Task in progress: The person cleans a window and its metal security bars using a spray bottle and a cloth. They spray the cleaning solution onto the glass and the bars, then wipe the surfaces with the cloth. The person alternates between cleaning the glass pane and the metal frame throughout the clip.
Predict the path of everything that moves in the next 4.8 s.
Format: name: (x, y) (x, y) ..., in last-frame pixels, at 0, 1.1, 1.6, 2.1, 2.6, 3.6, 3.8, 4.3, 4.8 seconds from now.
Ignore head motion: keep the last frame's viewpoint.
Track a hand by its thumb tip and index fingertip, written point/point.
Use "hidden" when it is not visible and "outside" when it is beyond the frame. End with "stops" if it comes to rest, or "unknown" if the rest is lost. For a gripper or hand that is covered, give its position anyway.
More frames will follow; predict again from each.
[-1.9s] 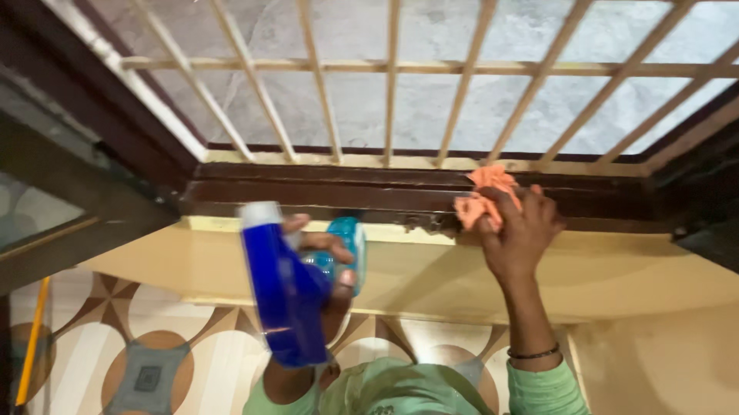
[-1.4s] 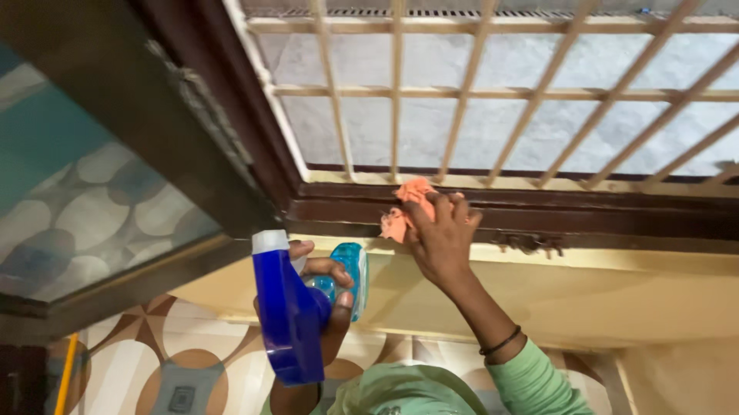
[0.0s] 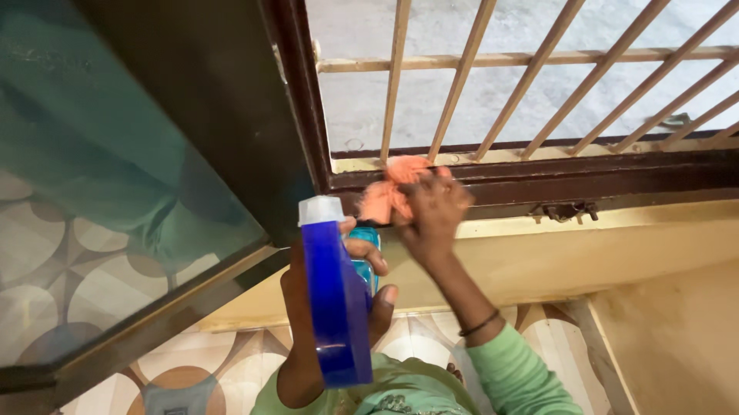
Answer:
blue spray bottle: (343, 286) (347, 303) (334, 305) (340, 302) (344, 299) (344, 307) (341, 306) (406, 310) (527, 264)
orange cloth: (395, 190) (380, 200) (541, 199) (425, 217) (499, 227) (508, 229) (477, 233) (470, 235) (654, 223)
left hand: (394, 282)/(349, 227) (401, 293)/(356, 244) (388, 291)/(341, 242) (391, 291)/(348, 242) (388, 296)/(351, 238) (382, 313)/(352, 249) (376, 315)/(348, 251) (447, 314)/(414, 257) (569, 267)/(538, 211)
right hand: (397, 212)/(400, 187) (386, 224)/(392, 198) (534, 210)/(544, 197) (411, 242)/(423, 224) (480, 244)/(496, 227) (497, 242)/(501, 231) (465, 251)/(469, 235) (458, 261)/(460, 241) (640, 231)/(649, 220)

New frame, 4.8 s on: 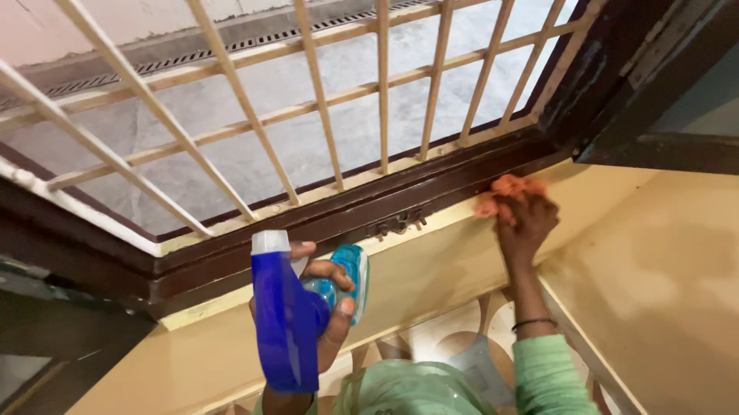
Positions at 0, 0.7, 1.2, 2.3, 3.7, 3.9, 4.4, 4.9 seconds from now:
blue spray bottle: (305, 304) (330, 269) (343, 266) (334, 275) (339, 270) (338, 271) (341, 263) (345, 269)
orange cloth: (508, 197) (514, 190) (470, 189) (417, 200) (470, 174) (400, 206) (476, 171) (480, 172)
left hand: (351, 293)/(307, 249) (377, 259)/(326, 215) (383, 259)/(338, 215) (380, 267)/(332, 220) (383, 260)/(334, 219) (380, 263)/(332, 219) (383, 257)/(335, 213) (386, 264)/(305, 225)
right hand: (500, 207)/(502, 195) (508, 199)/(512, 183) (462, 204)/(471, 186) (420, 222)/(411, 199) (462, 199)/(462, 173) (403, 233)/(399, 205) (467, 184)/(468, 167) (473, 187)/(470, 168)

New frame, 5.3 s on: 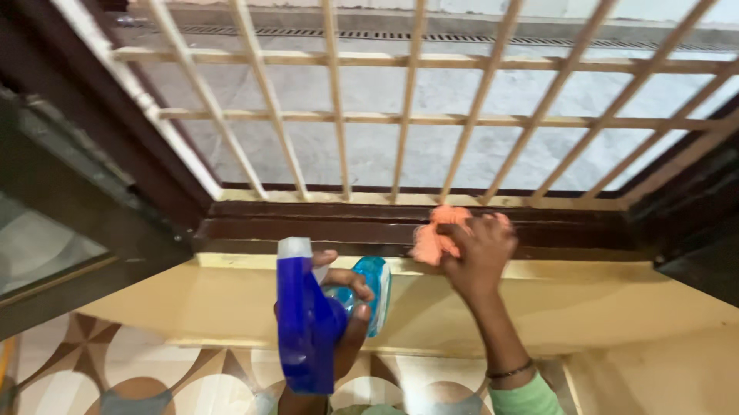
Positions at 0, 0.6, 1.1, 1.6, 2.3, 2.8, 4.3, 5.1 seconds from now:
blue spray bottle: (323, 309) (177, 313) (214, 301) (165, 342) outside outside outside outside
orange cloth: (449, 234) (300, 238) (307, 242) (278, 249) (124, 210) (138, 246) (123, 287) (189, 204)
left hand: (367, 304)/(330, 258) (222, 293)/(170, 263) (247, 297)/(191, 266) (202, 324)/(167, 300) (67, 388)/outside outside/(5, 406) outside (16, 386)/outside
right hand: (449, 251)/(443, 232) (308, 261)/(301, 234) (299, 263)/(293, 237) (278, 276)/(258, 251) (80, 266)/(17, 251) (128, 291)/(81, 288) (118, 291)/(113, 271) (160, 230)/(198, 203)

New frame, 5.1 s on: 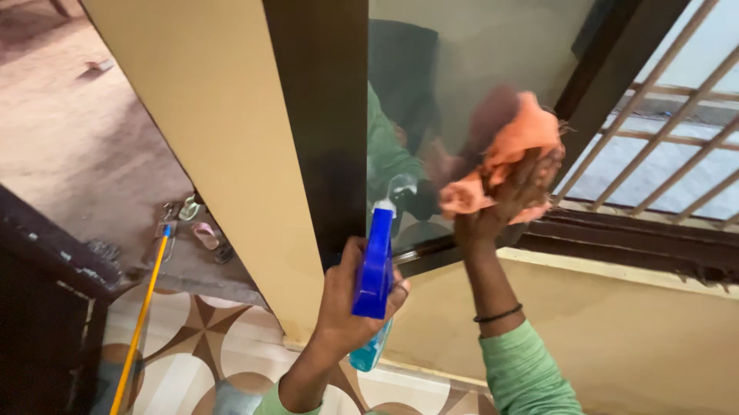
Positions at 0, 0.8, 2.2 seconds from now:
blue spray bottle: (373, 288) (310, 302) (331, 302)
orange cloth: (510, 161) (434, 225) (404, 223)
left hand: (406, 284)/(381, 258) (335, 293)/(312, 259) (352, 287)/(326, 261)
right hand: (463, 185)/(524, 160) (392, 218)/(391, 207) (379, 235)/(389, 216)

